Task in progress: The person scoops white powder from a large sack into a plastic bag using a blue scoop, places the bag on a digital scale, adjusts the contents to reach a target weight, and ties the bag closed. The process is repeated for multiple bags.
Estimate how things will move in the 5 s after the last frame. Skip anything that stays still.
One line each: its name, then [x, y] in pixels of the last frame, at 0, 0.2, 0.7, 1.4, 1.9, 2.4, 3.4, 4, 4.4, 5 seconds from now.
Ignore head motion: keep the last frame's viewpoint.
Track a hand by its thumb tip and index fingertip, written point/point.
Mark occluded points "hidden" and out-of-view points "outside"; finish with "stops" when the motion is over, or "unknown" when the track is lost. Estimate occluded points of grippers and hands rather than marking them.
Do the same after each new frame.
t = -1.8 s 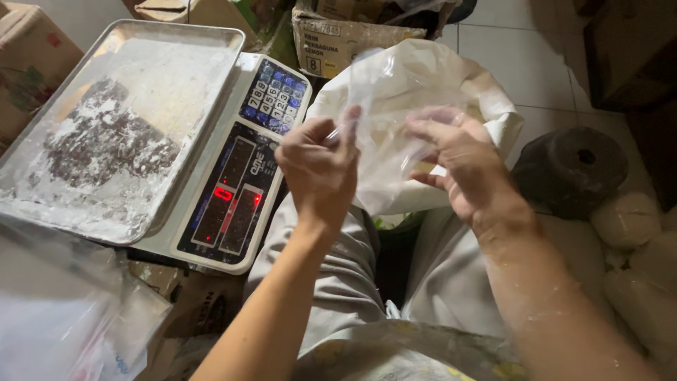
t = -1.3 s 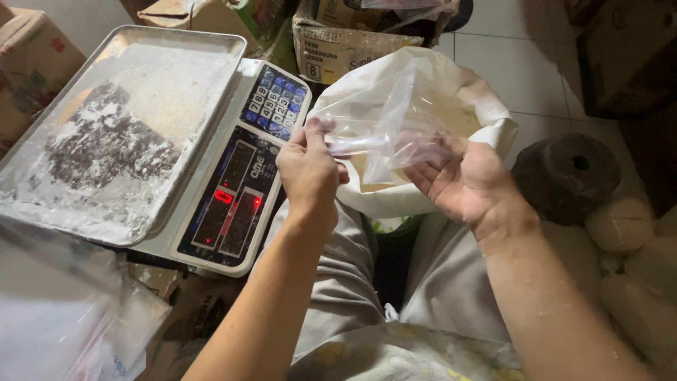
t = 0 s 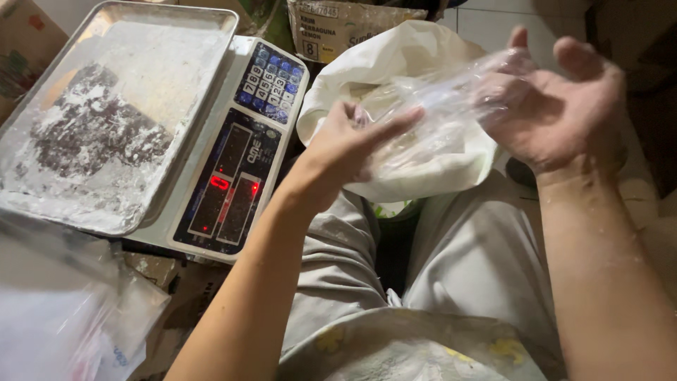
clear plastic bag: [428, 119] [411, 108] [407, 72] [282, 84] [278, 93] [271, 91] [266, 82] [273, 85] [278, 86] [272, 84]
translucent plastic scoop cup: hidden hidden hidden hidden hidden hidden [405, 96] [391, 105] [368, 128] [394, 119]
left hand: [401, 126]/[369, 126] [376, 105]/[326, 92] [341, 89]/[370, 81] [224, 97]/[230, 67] [216, 108]/[225, 88] [211, 113]/[223, 95] [207, 114]/[216, 92] [216, 121]/[221, 97] [220, 122]/[227, 102] [212, 120]/[220, 101]
right hand: [564, 47]/[526, 35] [491, 75]/[485, 57] [412, 96]/[457, 20] [370, 165]/[355, 152] [401, 147]/[406, 116] [375, 164]/[374, 121] [388, 108]/[448, 80] [386, 129]/[403, 83] [375, 148]/[380, 111] [407, 122]/[425, 84]

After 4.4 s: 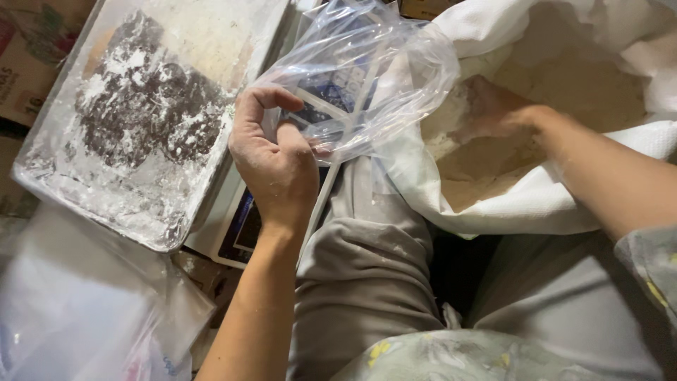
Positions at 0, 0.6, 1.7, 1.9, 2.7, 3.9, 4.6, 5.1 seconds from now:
clear plastic bag: [365, 90] [356, 86] [365, 92] [352, 98] [334, 128] [457, 140] [427, 154] [431, 163]
translucent plastic scoop cup: [450, 114] [482, 100] [460, 163] [467, 172] [483, 134] [583, 12] [488, 77] [462, 75]
left hand: [286, 134]/[297, 110] [276, 130]/[288, 108] [293, 150]/[281, 68] [288, 146]/[261, 68] [284, 151]/[242, 57] [520, 15]/[524, 19] [431, 97]/[447, 11] [391, 119]/[406, 29]
right hand: [456, 142]/[468, 92] [499, 107]/[534, 55] [473, 164]/[464, 131] [477, 163]/[475, 143] [524, 113]/[523, 119] [546, 15]/outside [473, 85]/outside [447, 94]/outside

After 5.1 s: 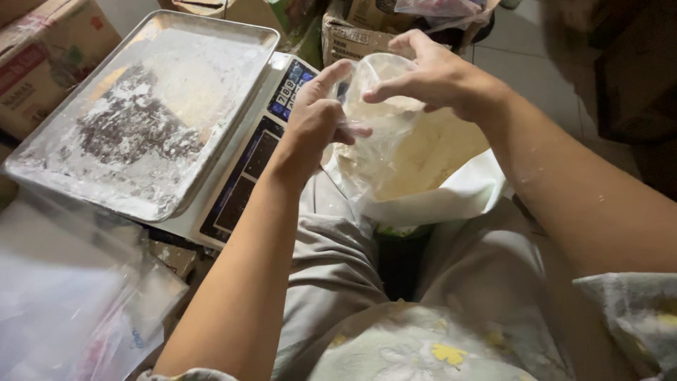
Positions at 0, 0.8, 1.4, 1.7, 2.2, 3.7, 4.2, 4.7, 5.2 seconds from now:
clear plastic bag: [368, 153] [292, 183] [293, 186] [295, 177] [296, 175] [302, 151] [302, 146] stops
translucent plastic scoop cup: [383, 93] [287, 110] [285, 85] [305, 63] [340, 56] [428, 144] [421, 142] [427, 147] [423, 150]
left hand: [337, 117]/[346, 65] [240, 128]/[253, 63] [239, 134]/[250, 75] [239, 133]/[247, 78] [245, 134]/[252, 81] [243, 130]/[252, 74] [243, 138]/[251, 78] [245, 137]/[256, 83] [246, 133]/[256, 86]
right hand: [372, 99]/[396, 45] [268, 129]/[286, 51] [270, 79]/[297, 48] [306, 20]/[309, 12] outside [451, 162]/[429, 116] [451, 152]/[440, 113] [446, 148]/[442, 111] [435, 159]/[447, 106]

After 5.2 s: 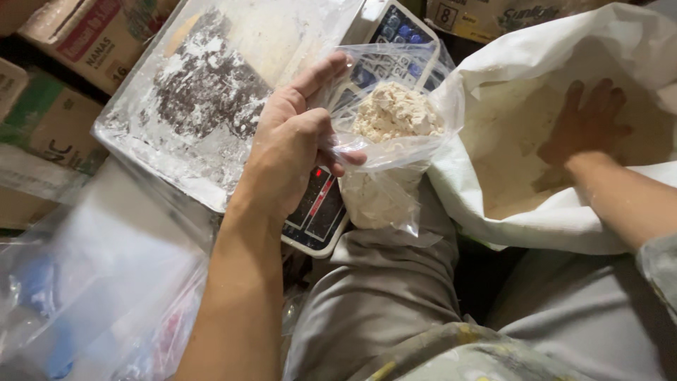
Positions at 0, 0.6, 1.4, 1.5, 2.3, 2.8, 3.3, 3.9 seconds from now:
clear plastic bag: [391, 143] [394, 142] [396, 144] [396, 144] [394, 151] [392, 159] [393, 163] [397, 167]
translucent plastic scoop cup: [529, 135] [535, 136] [513, 174] [512, 178] [515, 172] [521, 143] [539, 119] [548, 12]
left hand: [323, 124]/[342, 57] [326, 128]/[348, 61] [331, 133]/[350, 63] [330, 130]/[349, 61] [332, 150]/[360, 66] [336, 135]/[356, 66] [344, 132]/[361, 67] [390, 71]/[401, 67]
right hand: [542, 150]/[580, 81] [562, 144]/[609, 73] [515, 177]/[518, 167] [509, 175]/[508, 167] [519, 162]/[521, 135] [555, 116]/[548, 131] [605, 84]/[598, 81] [585, 31]/[589, 26]

